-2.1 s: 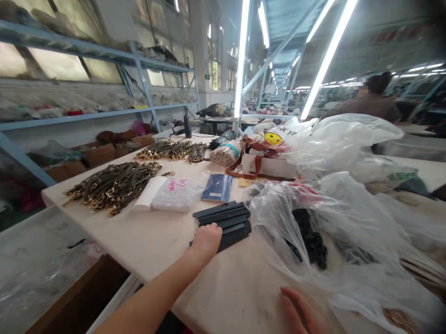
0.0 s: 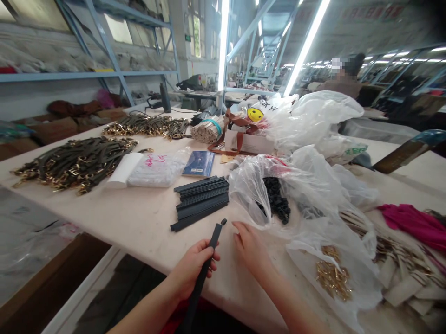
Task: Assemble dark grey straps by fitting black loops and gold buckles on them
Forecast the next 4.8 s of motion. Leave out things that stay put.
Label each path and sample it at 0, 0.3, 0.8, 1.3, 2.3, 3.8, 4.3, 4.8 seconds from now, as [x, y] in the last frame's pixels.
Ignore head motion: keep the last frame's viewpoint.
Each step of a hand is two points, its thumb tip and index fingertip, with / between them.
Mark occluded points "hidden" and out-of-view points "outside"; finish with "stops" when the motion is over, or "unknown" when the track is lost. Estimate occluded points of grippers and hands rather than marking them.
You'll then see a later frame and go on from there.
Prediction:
dark grey strap: [203, 276] [201, 276] [234, 256] [244, 269] [258, 271] [238, 262] [241, 263] [246, 276]
small black loop: [224, 222] [226, 228] [248, 248] [266, 265] hidden hidden hidden hidden
gold buckle: hidden hidden hidden hidden hidden [254, 260] [258, 258] [262, 267]
left hand: [216, 249]/[219, 245] [212, 260]/[219, 251] [233, 260]/[233, 270] [247, 274]/[245, 287] [261, 277]/[259, 273] [258, 261]/[251, 266] [246, 266]/[245, 276] [248, 282]/[245, 295]
right hand: [239, 234]/[232, 223] [228, 228]/[224, 230] [251, 249]/[249, 243] [269, 267]/[264, 262] [268, 277]/[261, 274] [254, 269]/[251, 267] [266, 263]/[262, 266] [263, 272]/[259, 268]

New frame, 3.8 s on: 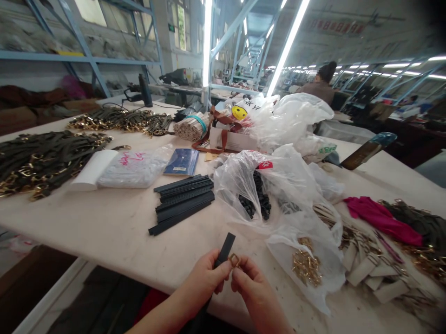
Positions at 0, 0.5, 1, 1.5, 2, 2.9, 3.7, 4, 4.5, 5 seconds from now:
dark grey strap: [217, 264] [221, 265] [226, 279] [233, 275] [236, 279] [238, 276] [228, 263] [227, 250] [227, 273] [225, 278]
gold buckle: [234, 261] [238, 258] [242, 266] [242, 267] [233, 276] [230, 273] hidden hidden hidden [230, 274]
small black loop: hidden hidden hidden hidden hidden hidden [263, 207] [249, 240] [237, 266] [238, 279]
left hand: [237, 261]/[232, 267] [226, 268]/[226, 277] [227, 284]/[225, 298] [230, 286]/[229, 299] [237, 285]/[232, 296] [235, 277]/[228, 293] [237, 266]/[234, 270] [233, 250]/[231, 257] [234, 277]/[237, 279] [231, 279]/[231, 264]
right hand: [233, 270]/[232, 268] [245, 263]/[242, 265] [243, 272]/[239, 267] [243, 266]/[238, 264] [243, 272]/[233, 278] [236, 277]/[240, 283] [263, 208]/[261, 206] [253, 237]/[247, 242] [239, 269]/[236, 271] [248, 267]/[239, 280]

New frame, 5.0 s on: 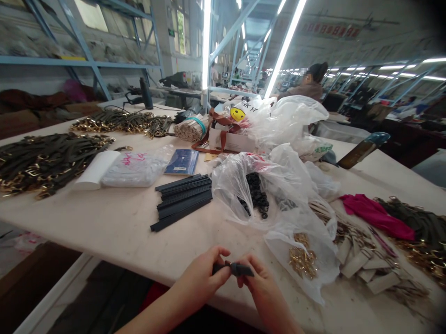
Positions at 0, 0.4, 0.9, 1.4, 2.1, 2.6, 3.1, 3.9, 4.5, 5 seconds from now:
dark grey strap: [223, 267] [215, 270] [220, 277] [230, 298] [231, 288] [228, 281] [223, 248] stops
dark grey strap: hidden hidden hidden hidden hidden hidden [178, 215] [216, 266] [206, 246] [211, 265]
gold buckle: [228, 264] [235, 269] [249, 269] hidden hidden hidden hidden [250, 252] stops
small black loop: [236, 269] [232, 277] [232, 277] hidden hidden hidden hidden [244, 250] stops
left hand: [229, 269]/[229, 256] [227, 271]/[223, 267] [231, 288]/[235, 277] [233, 313]/[236, 298] [231, 297]/[235, 301] [233, 287]/[232, 298] [185, 211]/[188, 212] [223, 240]/[221, 227] [213, 234]/[222, 228] [219, 249]/[223, 243]
right hand: [245, 258]/[237, 270] [232, 276]/[237, 281] [237, 271]/[240, 265] [239, 304]/[237, 309] [239, 289]/[236, 289] [237, 282]/[233, 278] [241, 249]/[240, 250] [223, 293]/[225, 304] [235, 197]/[235, 190] [254, 209]/[251, 208]

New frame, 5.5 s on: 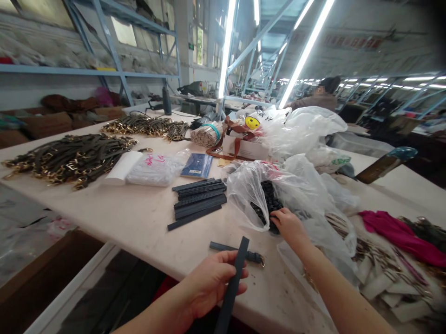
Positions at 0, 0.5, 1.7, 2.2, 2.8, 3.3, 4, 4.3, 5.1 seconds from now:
dark grey strap: [233, 285] [233, 268] [250, 283] [250, 267] [250, 277] [252, 263] [245, 256] [248, 265] [256, 271]
small black loop: [272, 217] [278, 228] [261, 277] hidden hidden hidden hidden hidden hidden
gold buckle: hidden hidden hidden hidden hidden [268, 266] [255, 262] [256, 260] [252, 274]
left hand: [240, 277]/[246, 260] [248, 251]/[248, 259] [253, 293]/[258, 296] [257, 270]/[258, 274] [255, 284]/[253, 293] [262, 265]/[257, 274] [250, 259]/[248, 271] [252, 268]/[254, 279] [257, 274]/[248, 284]
right hand: [273, 217]/[270, 217] [280, 226]/[275, 221] [259, 278]/[257, 274] [301, 263]/[297, 267] [311, 263]/[311, 269] [273, 264]/[273, 276] [260, 263]/[259, 262] [260, 262]/[259, 258] [263, 270]/[253, 274]

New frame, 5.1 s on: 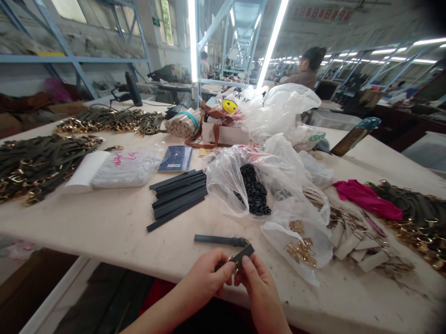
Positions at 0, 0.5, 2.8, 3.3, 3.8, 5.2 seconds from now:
dark grey strap: [237, 260] [238, 268] hidden hidden [228, 272] [225, 279]
gold buckle: [233, 263] [228, 268] hidden hidden [252, 265] [248, 285]
left hand: [236, 263]/[229, 274] [238, 274]/[225, 280] unknown
right hand: [243, 258]/[235, 263] [237, 271]/[238, 278] unknown

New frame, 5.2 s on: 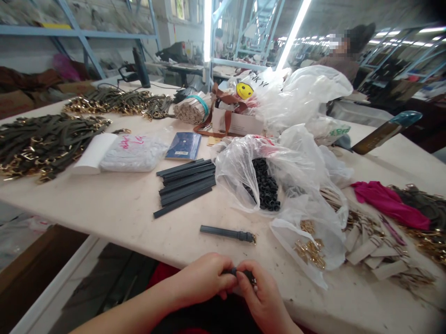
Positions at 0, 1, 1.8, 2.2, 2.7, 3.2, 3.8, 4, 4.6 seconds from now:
dark grey strap: [231, 272] [219, 240] stops
dark grey strap: [183, 201] [197, 216] [223, 253] [225, 258] [231, 258] [234, 265] [237, 251] [240, 251] [241, 256]
gold buckle: [254, 279] hidden [254, 237] [254, 237] [254, 237] [254, 237] [254, 237] [254, 237] hidden
small black loop: hidden hidden [271, 201] [265, 211] [257, 238] [249, 257] hidden hidden hidden
left hand: [234, 281]/[236, 287] [190, 218]/[195, 219] [235, 244]/[236, 244] [236, 252]/[247, 241] [235, 260]/[243, 254] [232, 265]/[230, 277] [244, 251]/[241, 251] [246, 248]/[243, 260] [256, 261]/[253, 256]
right hand: [240, 275]/[235, 279] [251, 235]/[250, 220] [273, 203]/[269, 199] [268, 209]/[264, 203] [263, 237]/[257, 233] [246, 252]/[246, 255] [267, 252]/[265, 251] [304, 242]/[301, 246] [258, 251]/[257, 251]

